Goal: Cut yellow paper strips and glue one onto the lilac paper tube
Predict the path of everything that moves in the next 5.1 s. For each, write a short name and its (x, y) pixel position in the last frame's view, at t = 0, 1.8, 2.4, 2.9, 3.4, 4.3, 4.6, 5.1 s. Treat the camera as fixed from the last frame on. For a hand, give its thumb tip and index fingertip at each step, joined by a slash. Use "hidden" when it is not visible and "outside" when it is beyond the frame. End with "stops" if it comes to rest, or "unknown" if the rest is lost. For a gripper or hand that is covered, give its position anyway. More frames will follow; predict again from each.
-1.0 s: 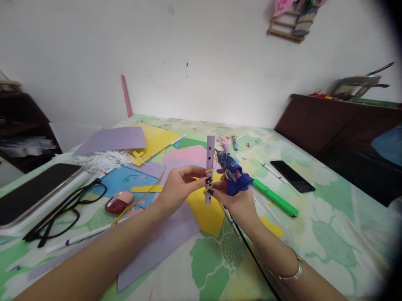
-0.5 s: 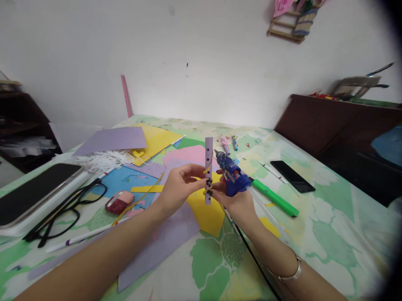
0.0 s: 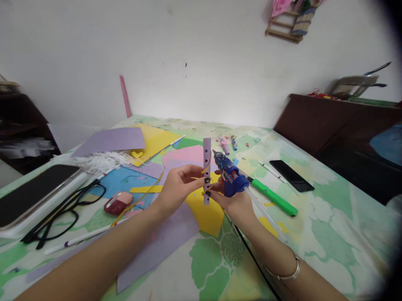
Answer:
lilac paper tube with dots and yellow strip: (207, 171) (187, 160) (202, 175) (207, 178) stops
blue hot glue gun: (230, 174) (239, 186) (234, 181) (235, 180) (236, 176) stops
left hand: (211, 180)/(206, 174) (193, 168)/(194, 163) (210, 189)/(212, 187) (213, 193)/(213, 184) (213, 192)/(210, 179) stops
right hand: (208, 191)/(218, 173) (217, 193)/(223, 195) (216, 190)/(220, 184) (217, 188)/(221, 183) (217, 187)/(223, 186) (216, 185)/(222, 183) (215, 185)/(220, 184) (215, 184)/(221, 180)

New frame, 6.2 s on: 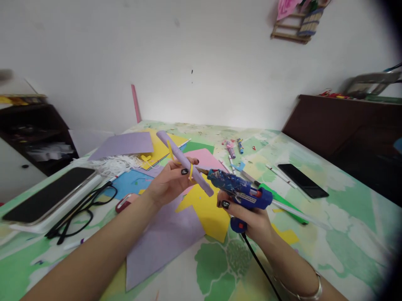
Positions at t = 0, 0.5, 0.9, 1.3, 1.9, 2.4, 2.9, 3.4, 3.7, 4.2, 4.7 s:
lilac paper tube with dots and yellow strip: (185, 164) (189, 168) (194, 171) (194, 171) (194, 166) (194, 163) (193, 163) (193, 164) (193, 164) (194, 164) (196, 165)
left hand: (190, 170)/(192, 162) (193, 176)/(197, 169) (198, 182)/(200, 173) (203, 185)/(207, 179) (203, 177)/(204, 171) stops
right hand: (223, 202)/(221, 199) (223, 202)/(222, 200) (214, 200)/(220, 195) (217, 199)/(220, 193) (221, 201)/(224, 200) (218, 200)/(226, 204) (218, 200)/(227, 206) (217, 200)/(226, 206) (217, 200)/(226, 206) (222, 200)/(228, 203) (224, 199)/(228, 202)

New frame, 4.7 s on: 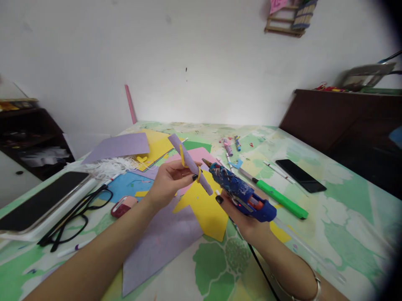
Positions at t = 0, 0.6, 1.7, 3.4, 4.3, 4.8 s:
lilac paper tube with dots and yellow strip: (191, 165) (190, 167) (190, 170) (188, 172) (184, 184) (179, 182)
blue hot glue gun: (241, 191) (240, 192) (243, 193) (390, 200) (353, 230) (353, 230)
left hand: (197, 176)/(199, 168) (198, 179)/(198, 171) (198, 181)/(199, 171) (202, 182)/(196, 179) (189, 191)/(187, 187) (182, 193)/(181, 187)
right hand: (220, 199)/(224, 201) (220, 199)/(224, 201) (219, 199)/(224, 203) (354, 201)/(360, 211) (197, 201)/(198, 193) (177, 206)/(175, 208)

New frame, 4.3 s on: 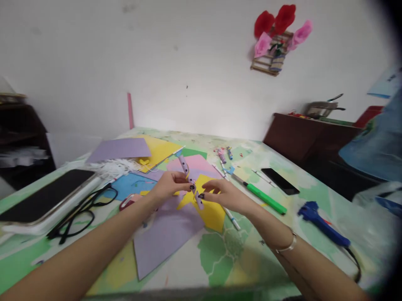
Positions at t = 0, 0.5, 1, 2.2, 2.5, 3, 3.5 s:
lilac paper tube with dots and yellow strip: (191, 181) (188, 181) (187, 180) (194, 175) (196, 173) (192, 177) (189, 175)
left hand: (196, 187)/(193, 184) (190, 189)/(188, 184) (191, 190)/(190, 183) (179, 173)/(179, 170) (179, 173)/(178, 170) (190, 185)/(190, 186) (181, 178)/(180, 180)
right hand: (202, 195)/(201, 190) (185, 200)/(182, 202) (187, 200)/(185, 205) (189, 193)/(188, 192) (190, 191)/(189, 190) (190, 197)/(187, 194) (191, 195)/(187, 192)

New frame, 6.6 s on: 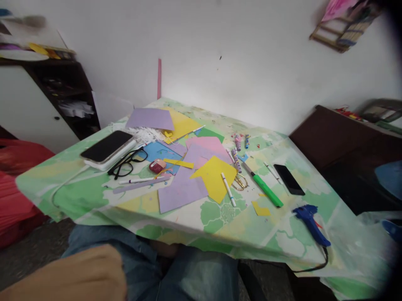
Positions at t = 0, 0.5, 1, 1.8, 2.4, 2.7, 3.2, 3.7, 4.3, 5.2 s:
lilac paper tube with dots and yellow strip: (237, 161) (237, 161) (237, 161) (202, 146) (205, 149) (205, 150) (217, 161) (222, 163) (223, 164) (178, 144)

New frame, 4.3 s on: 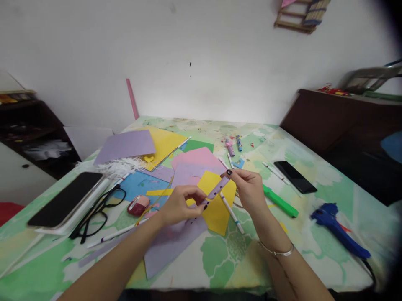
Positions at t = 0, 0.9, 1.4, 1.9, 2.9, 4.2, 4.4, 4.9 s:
lilac paper tube with dots and yellow strip: (212, 194) (160, 170) stops
cut yellow paper sheet: (217, 207) (217, 207) (217, 207) (217, 207) (217, 207) (213, 187) (214, 186) (191, 177)
wide yellow paper strip: (161, 192) (161, 192) (171, 195) (170, 185) (153, 177) (149, 178) stops
white marker pen: (232, 214) (232, 214) (232, 212) (231, 209) (254, 201) hidden hidden (253, 199)
lilac paper sheet: (173, 242) (173, 242) (173, 242) (173, 242) (173, 242) (142, 215) (138, 215) (138, 215)
left hand: (204, 206)/(209, 203) (159, 169)/(157, 163) (177, 188)/(178, 184) (181, 177)/(175, 176) (152, 167)/(151, 157) (186, 201)/(193, 170) (190, 201)/(198, 188) (182, 192)/(186, 179)
right hand: (229, 172)/(226, 174) (237, 177)/(239, 179) (228, 203)/(233, 204) (227, 197)/(235, 197) (248, 187)/(249, 185) (240, 167)/(238, 166) (242, 166)/(239, 162) (217, 192)/(209, 172)

